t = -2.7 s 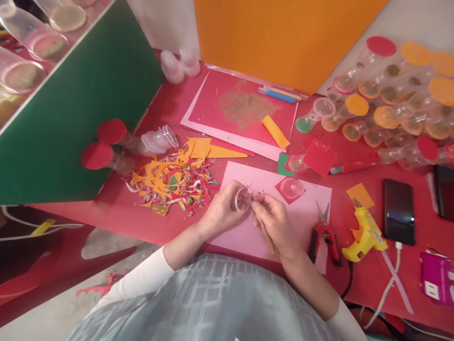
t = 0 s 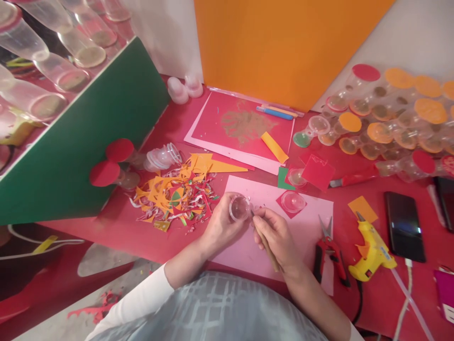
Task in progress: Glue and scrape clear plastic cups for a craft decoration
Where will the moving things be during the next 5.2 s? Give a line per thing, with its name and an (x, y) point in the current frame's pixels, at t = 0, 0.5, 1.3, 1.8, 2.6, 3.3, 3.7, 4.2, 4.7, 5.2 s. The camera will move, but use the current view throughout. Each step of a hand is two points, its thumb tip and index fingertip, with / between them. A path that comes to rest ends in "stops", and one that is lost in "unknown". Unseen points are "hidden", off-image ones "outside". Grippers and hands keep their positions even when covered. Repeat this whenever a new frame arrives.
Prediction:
small clear plastic cup: (239, 208) (242, 213) (241, 211) (246, 215) (253, 216) (249, 210) (250, 214) (251, 214) (247, 208) (242, 203)
craft knife with brown handle: (266, 244) (264, 244) (266, 241) (270, 223) (275, 244) (272, 229) (277, 231) (276, 242) (279, 238) (280, 222)
left hand: (247, 213)/(243, 203) (246, 213)/(247, 211) (249, 218)/(242, 203) (253, 220)/(246, 210) (263, 229)/(256, 213) (259, 220)/(249, 204) (264, 228)/(251, 213) (265, 230)/(254, 217) (260, 221)/(246, 206) (257, 212)/(245, 196)
right hand: (251, 216)/(253, 223) (251, 215)/(253, 221) (256, 213)/(254, 220) (251, 216)/(261, 222) (261, 216)/(270, 232) (258, 215)/(264, 227) (261, 217)/(267, 234) (261, 218)/(267, 233) (273, 212)/(273, 230) (270, 214)/(267, 222)

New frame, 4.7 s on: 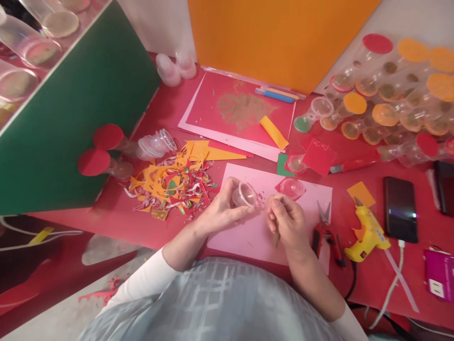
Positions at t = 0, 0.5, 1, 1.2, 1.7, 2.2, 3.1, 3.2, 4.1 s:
small clear plastic cup: (245, 195) (239, 190) (236, 189) (236, 188) (239, 191) (241, 194) (244, 194) (243, 194) (240, 190)
craft knife with brown handle: (277, 224) (278, 208) (269, 210) (265, 219) (267, 232) (266, 232) (265, 231) (266, 231) (272, 228)
left hand: (258, 207)/(244, 194) (255, 198)/(242, 183) (256, 196)/(241, 185) (258, 196)/(241, 184) (253, 197)/(244, 186) (253, 199)/(246, 189) (254, 204)/(248, 191) (254, 203)/(247, 191) (254, 199)/(245, 187)
right hand: (272, 198)/(272, 216) (268, 200)/(265, 208) (263, 204)/(257, 193) (259, 203)/(256, 202) (251, 204)/(250, 214) (251, 202)/(250, 214) (253, 200)/(257, 217) (253, 200)/(258, 217) (257, 200)/(259, 215)

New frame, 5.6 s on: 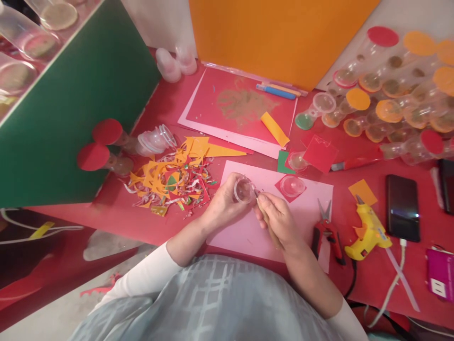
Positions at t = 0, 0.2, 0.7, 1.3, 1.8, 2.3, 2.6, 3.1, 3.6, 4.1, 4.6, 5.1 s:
small clear plastic cup: (244, 190) (243, 189) (248, 199) (250, 198) (249, 198) (249, 198) (249, 198) (248, 199) (244, 191) (247, 196) (249, 200) (245, 192)
craft knife with brown handle: (270, 224) (271, 218) (272, 206) (271, 211) (272, 219) (271, 220) (271, 220) (273, 221) (276, 217) (273, 214) (273, 217) (278, 215)
left hand: (251, 197)/(246, 186) (251, 199)/(243, 184) (256, 207)/(250, 192) (255, 213)/(250, 197) (260, 216)/(250, 199) (262, 216)/(250, 199) (260, 214)/(250, 199) (257, 214)/(250, 200) (256, 213)/(245, 191) (261, 214)/(247, 197) (261, 219)/(249, 200) (257, 204)/(248, 190)
right hand: (256, 193)/(258, 212) (263, 192)/(259, 206) (250, 199)/(267, 210) (254, 199)/(260, 215) (255, 203)/(262, 218) (253, 205)/(263, 220) (253, 206)/(263, 218) (255, 207)/(263, 220) (266, 198)/(262, 208) (256, 200)/(261, 215) (258, 202)/(263, 219) (281, 191)/(264, 208)

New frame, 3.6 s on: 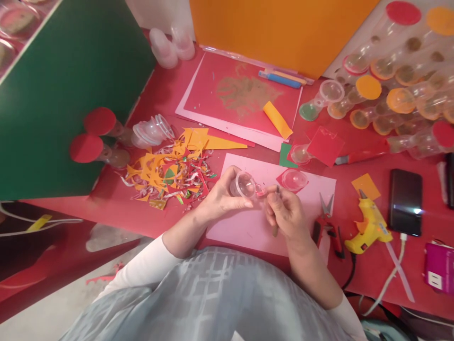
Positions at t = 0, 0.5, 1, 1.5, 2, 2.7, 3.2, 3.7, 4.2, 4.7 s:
small clear plastic cup: (244, 185) (247, 190) (249, 193) (245, 185) (242, 179) (245, 182) (246, 184) (243, 181) (245, 183) (247, 188)
craft knife with brown handle: (277, 211) (274, 208) (274, 211) (279, 209) (271, 212) (270, 219) (268, 219) (272, 217) (266, 216) (270, 213)
left hand: (257, 207)/(246, 184) (262, 208)/(247, 191) (262, 213)/(249, 194) (258, 198)/(249, 184) (256, 191)/(247, 174) (262, 195)/(250, 176) (262, 199)/(251, 179) (259, 196)/(249, 177) (260, 196)/(249, 178) (259, 200)/(253, 184)
right hand: (267, 192)/(262, 202) (257, 194)/(262, 209) (258, 196)/(264, 213) (283, 185)/(265, 202) (263, 190)/(259, 194) (256, 191)/(254, 194) (257, 190)/(255, 199) (260, 188)/(257, 200) (256, 189)/(254, 198) (260, 185)/(259, 198)

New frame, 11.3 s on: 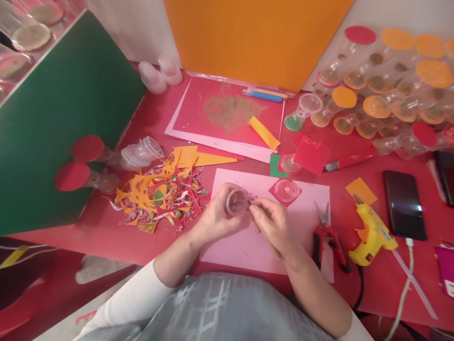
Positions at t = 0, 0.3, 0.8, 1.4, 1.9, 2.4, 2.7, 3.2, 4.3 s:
left hand: (250, 215)/(242, 197) (248, 214)/(243, 198) (249, 217)/(244, 199) (249, 216)/(242, 199) (250, 218)/(244, 200) (250, 217)/(239, 196) (246, 209)/(240, 189) (249, 210)/(239, 188) (245, 208)/(241, 196)

